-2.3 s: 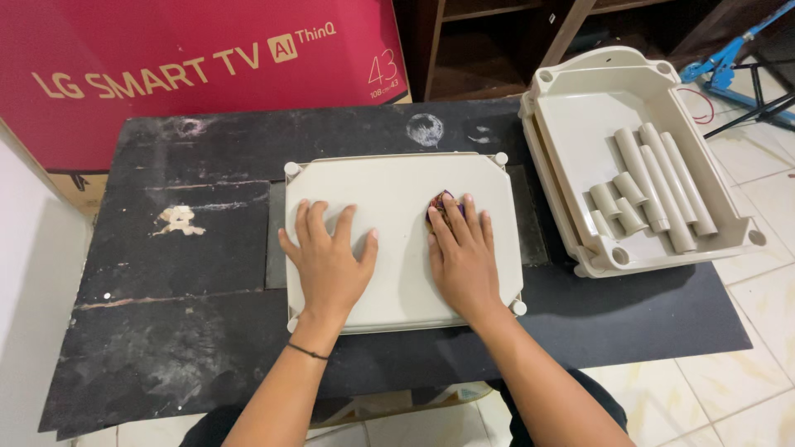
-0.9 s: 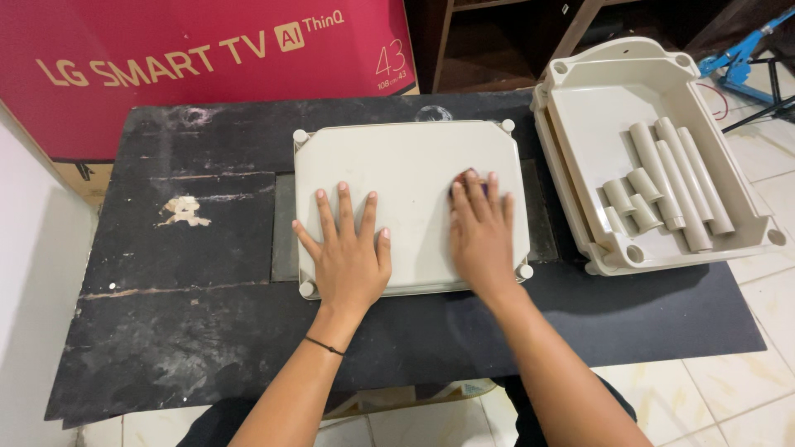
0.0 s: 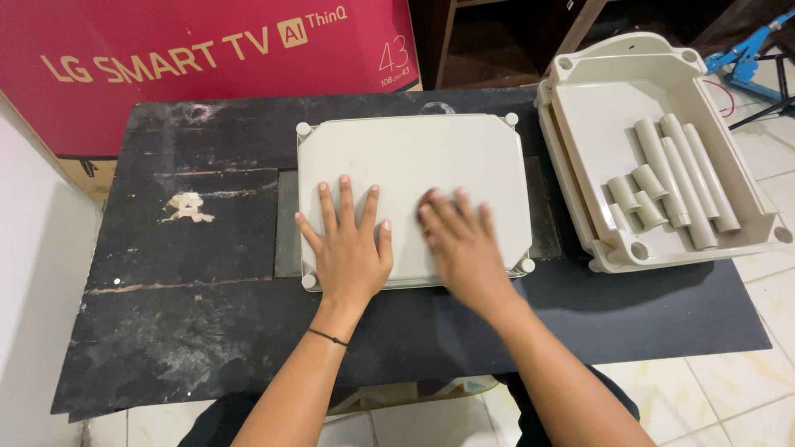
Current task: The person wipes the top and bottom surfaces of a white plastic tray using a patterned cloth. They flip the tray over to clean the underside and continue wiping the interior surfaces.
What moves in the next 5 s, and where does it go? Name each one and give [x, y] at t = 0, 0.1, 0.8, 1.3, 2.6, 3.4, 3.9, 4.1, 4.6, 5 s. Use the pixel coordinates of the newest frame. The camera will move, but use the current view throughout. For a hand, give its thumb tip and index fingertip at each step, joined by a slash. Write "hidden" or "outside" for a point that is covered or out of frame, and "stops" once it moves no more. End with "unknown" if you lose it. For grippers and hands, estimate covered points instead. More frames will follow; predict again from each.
white plastic tray: [412, 200] [413, 199] [410, 197] [410, 197] [409, 197] [407, 207] [407, 209] [408, 209] [409, 212] [408, 221]
purple patterned cloth: [435, 209] [460, 199] [442, 218] [448, 218] [417, 246] [461, 213] [462, 231] [432, 253] [432, 253] [467, 238]
left hand: [385, 224]/[375, 189] [385, 224]/[375, 189] [383, 221]/[373, 185] [383, 220]/[372, 185] [381, 221]/[369, 186] [386, 234]/[370, 197] [385, 236]/[369, 200] [386, 236]/[369, 200] [387, 241]/[370, 203] [388, 248]/[369, 209]
right hand: [436, 242]/[429, 207] [453, 225]/[454, 191] [439, 248]/[432, 214] [445, 245]/[440, 213] [429, 277]/[407, 244] [459, 241]/[454, 208] [465, 257]/[456, 225] [448, 281]/[428, 250] [445, 282]/[422, 255] [472, 267]/[454, 238]

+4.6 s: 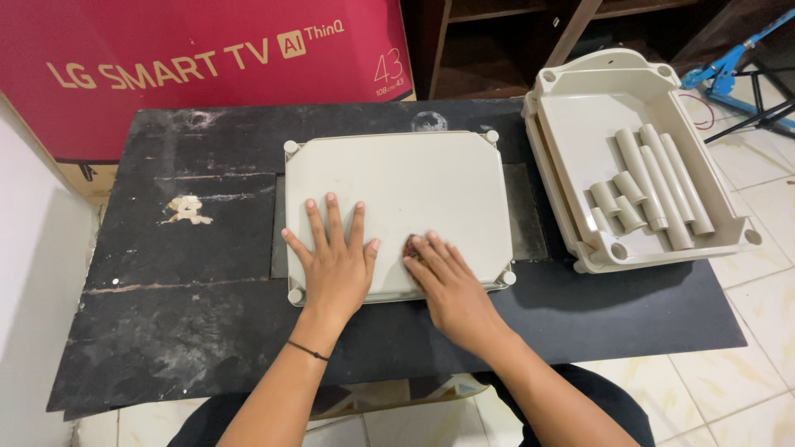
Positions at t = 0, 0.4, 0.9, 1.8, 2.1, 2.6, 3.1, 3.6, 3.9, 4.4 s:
white plastic tray: [397, 215] [397, 223] [396, 222] [395, 232] [396, 232] [396, 237] [396, 239] [395, 239] [392, 247] [392, 246]
purple patterned cloth: [420, 253] [453, 239] [446, 249] [447, 247] [415, 277] [420, 268] [430, 250] [433, 242] [419, 259] [422, 249]
left hand: [377, 242]/[360, 206] [377, 250]/[359, 212] [376, 257]/[388, 222] [392, 263]/[388, 234] [392, 263]/[388, 237] [393, 268]/[388, 238] [392, 267]/[385, 237] [392, 259]/[384, 220] [390, 269]/[380, 229] [386, 248]/[380, 213]
right hand: [432, 281]/[409, 255] [458, 266]/[440, 239] [432, 265]/[438, 246] [439, 264]/[443, 249] [406, 300]/[409, 282] [413, 288]/[415, 270] [426, 278]/[421, 252] [427, 271]/[427, 234] [415, 290]/[412, 251] [421, 279]/[415, 242]

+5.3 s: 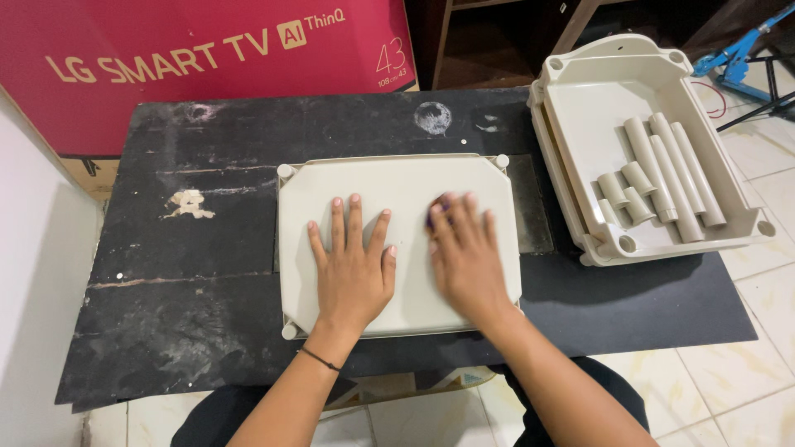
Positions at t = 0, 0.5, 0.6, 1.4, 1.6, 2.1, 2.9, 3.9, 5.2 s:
purple patterned cloth: [443, 215] [449, 211] [427, 226] [446, 224] [444, 227] [468, 197] [434, 209] [424, 197] [456, 173]
right hand: [435, 245]/[438, 207] [439, 240]/[443, 201] [423, 255]/[419, 218] [439, 252]/[439, 216] [437, 255]/[437, 219] [457, 220]/[466, 186] [431, 235]/[425, 199] [425, 217]/[416, 187] [442, 202]/[456, 165]

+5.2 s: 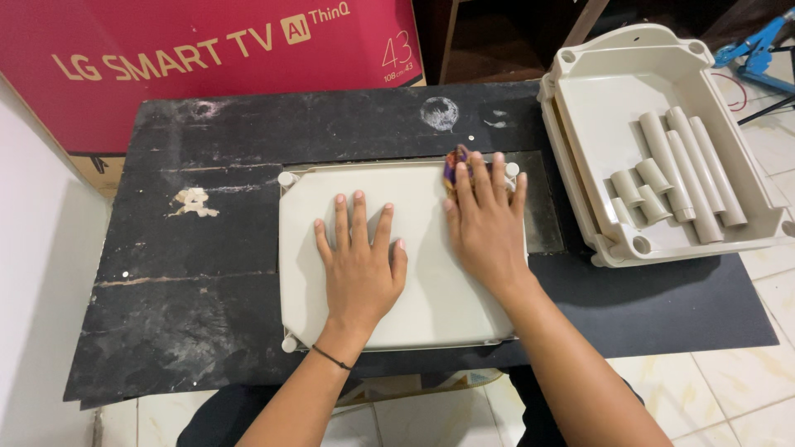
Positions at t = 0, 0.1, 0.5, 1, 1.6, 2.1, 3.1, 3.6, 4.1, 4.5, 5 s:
purple patterned cloth: [462, 171] [461, 172] [447, 182] [457, 182] [472, 182] [476, 177] [439, 207] [474, 183] [466, 185] [458, 193] [458, 199]
right hand: [448, 202]/[462, 163] [446, 205]/[460, 166] [450, 215]/[451, 180] [461, 214]/[460, 181] [474, 209]/[472, 177] [479, 202]/[476, 171] [452, 236]/[441, 206] [473, 211]/[480, 183] [473, 213]/[468, 176] [462, 219]/[455, 184] [460, 229]/[457, 194]

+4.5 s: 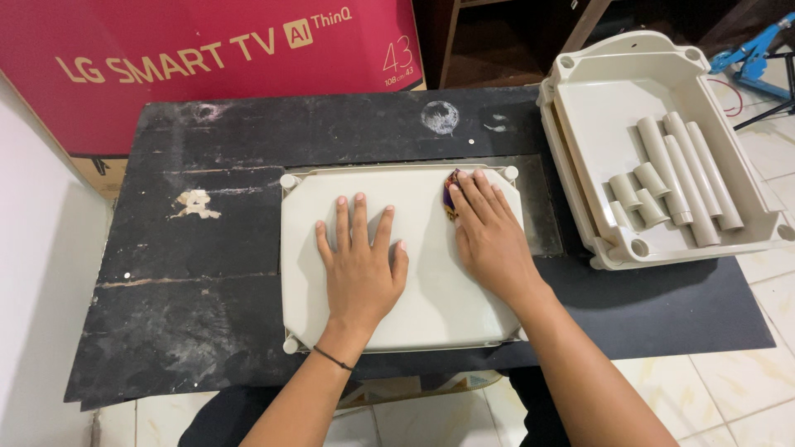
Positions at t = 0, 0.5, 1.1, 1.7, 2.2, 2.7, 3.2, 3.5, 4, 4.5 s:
purple patterned cloth: [458, 195] [459, 200] [449, 204] [479, 195] [456, 206] [473, 197] [465, 200] [479, 195] stops
right hand: [463, 220]/[456, 186] [460, 230]/[458, 196] [456, 230]/[451, 195] [481, 219]/[481, 185] [461, 232]/[455, 198] [475, 224]/[474, 189] [467, 227]/[464, 193] [477, 217]/[479, 184] stops

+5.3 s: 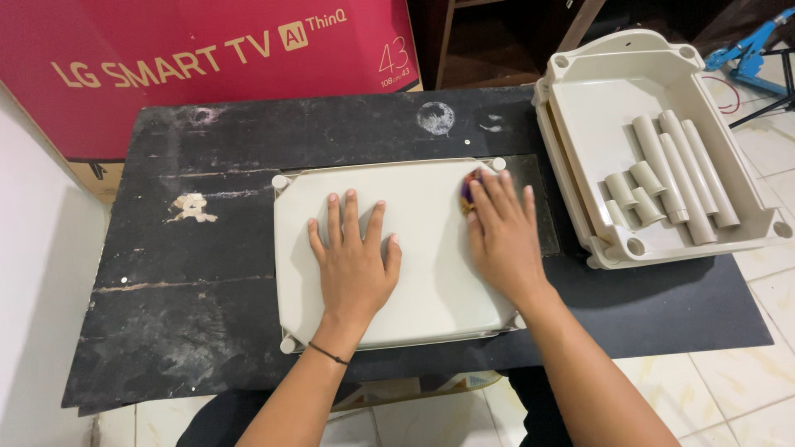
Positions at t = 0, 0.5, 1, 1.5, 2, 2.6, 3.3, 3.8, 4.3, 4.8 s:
purple patterned cloth: [476, 192] [463, 197] [465, 196] [449, 204] [489, 187] [482, 190] [464, 196] [463, 197] [470, 194] [470, 198]
right hand: [475, 216]/[475, 181] [463, 223]/[459, 190] [466, 223]/[464, 189] [450, 232]/[449, 198] [486, 210]/[491, 176] [476, 215]/[480, 180] [461, 223]/[465, 187] [463, 224]/[465, 188] [468, 223]/[471, 189] [459, 224]/[466, 192]

